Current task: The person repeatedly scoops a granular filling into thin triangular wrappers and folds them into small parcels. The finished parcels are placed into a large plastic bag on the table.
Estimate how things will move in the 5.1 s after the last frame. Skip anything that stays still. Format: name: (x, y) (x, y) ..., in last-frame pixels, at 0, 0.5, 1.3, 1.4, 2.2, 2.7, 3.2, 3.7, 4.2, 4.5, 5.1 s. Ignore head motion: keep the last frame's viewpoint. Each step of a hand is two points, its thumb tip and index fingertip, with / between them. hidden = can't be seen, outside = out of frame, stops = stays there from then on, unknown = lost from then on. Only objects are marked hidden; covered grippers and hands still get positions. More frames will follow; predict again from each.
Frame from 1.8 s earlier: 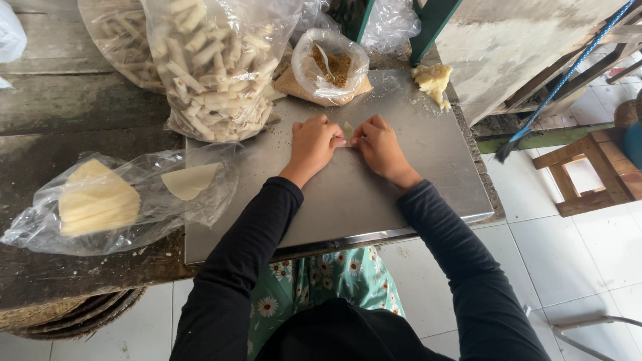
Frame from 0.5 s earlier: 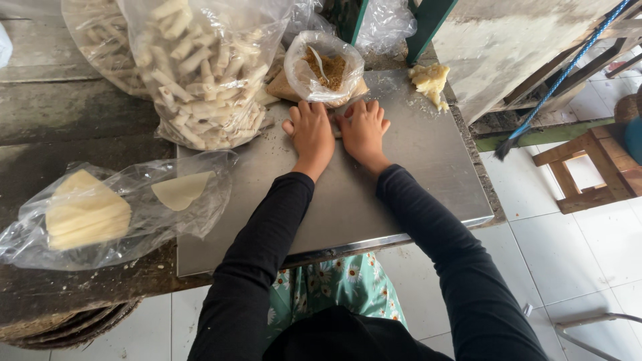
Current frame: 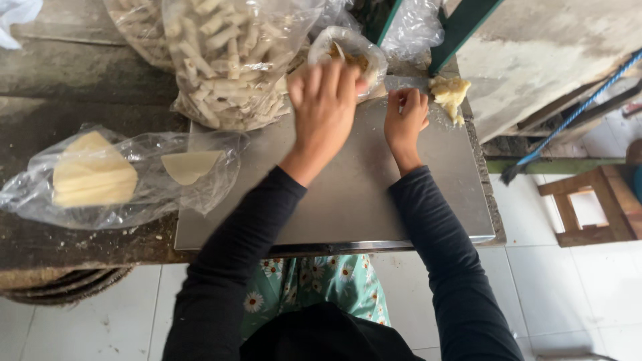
thin triangular pastry wrapper: (190, 166) (190, 166) (300, 153) (318, 150) (401, 141) stops
left hand: (366, 79)/(353, 72) (153, 67)/(136, 75) (247, 140)/(254, 124) (320, 137)/(320, 129) (394, 150)/(393, 146) (387, 153)/(386, 153) (385, 153)/(385, 152) (383, 153)/(383, 151) (379, 152)/(381, 152) (381, 146)/(380, 146) (385, 149)/(389, 141)
right hand: (391, 87)/(396, 92) (388, 92)/(392, 96) (454, 90)/(450, 85) (484, 101)/(475, 90) (500, 120)/(484, 99) (493, 126)/(470, 103) (450, 115)/(435, 105) (424, 131)/(398, 117) (420, 129)/(400, 114) (411, 128)/(401, 112) (432, 145)/(408, 135)

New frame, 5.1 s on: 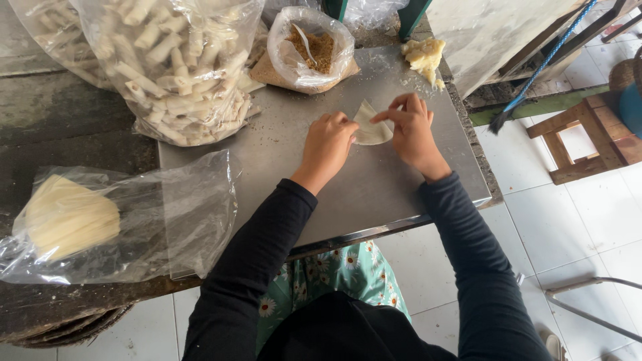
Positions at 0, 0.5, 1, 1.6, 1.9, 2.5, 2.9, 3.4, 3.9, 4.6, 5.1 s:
thin triangular pastry wrapper: (371, 125) (368, 124) (363, 126) (348, 133) (349, 128) (361, 126) (363, 129) (364, 124) stops
small plastic spoon: (304, 42) (304, 42) (304, 42) (294, 34) (298, 30) (331, 38) (378, 107) (378, 130) (384, 137) (320, 43) (316, 47)
left hand: (354, 137)/(356, 129) (354, 133)/(351, 135) (353, 138)/(341, 128) (340, 122)/(336, 123) (345, 122)/(336, 108) (347, 122)/(340, 109) (345, 126)/(338, 109) (347, 125)/(339, 111) (349, 126)/(340, 111) (355, 127)/(347, 116) (355, 129)/(351, 126)
right hand: (401, 124)/(375, 119) (408, 135)/(392, 134) (319, 63)/(321, 53) (318, 38)/(317, 27) (301, 16)/(302, 9) (361, 22)/(355, 23) (410, 100)/(402, 99) (403, 138)/(399, 132) (407, 157)/(402, 147) (334, 37)/(343, 26) (379, 133)/(385, 129)

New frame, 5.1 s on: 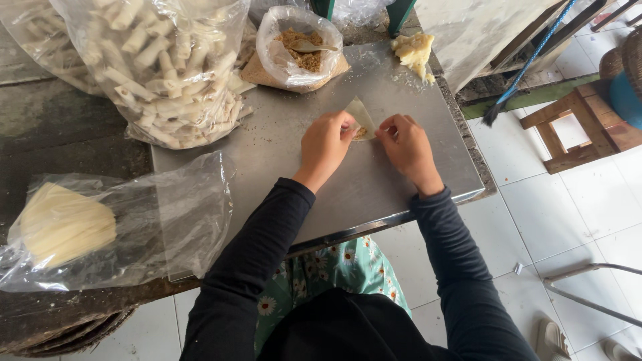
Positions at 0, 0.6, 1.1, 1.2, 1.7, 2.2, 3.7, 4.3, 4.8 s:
left hand: (355, 128)/(351, 125) (352, 132)/(351, 131) (349, 127)/(348, 121) (341, 118)/(339, 111) (339, 118)/(338, 117) (349, 114)/(347, 108) (355, 125)/(351, 126) stops
right hand: (379, 131)/(384, 127) (374, 128)/(378, 126) (363, 136)/(359, 128) (363, 137)/(359, 129) (365, 135)/(359, 128) (365, 135)/(359, 128) (357, 126)/(358, 121) stops

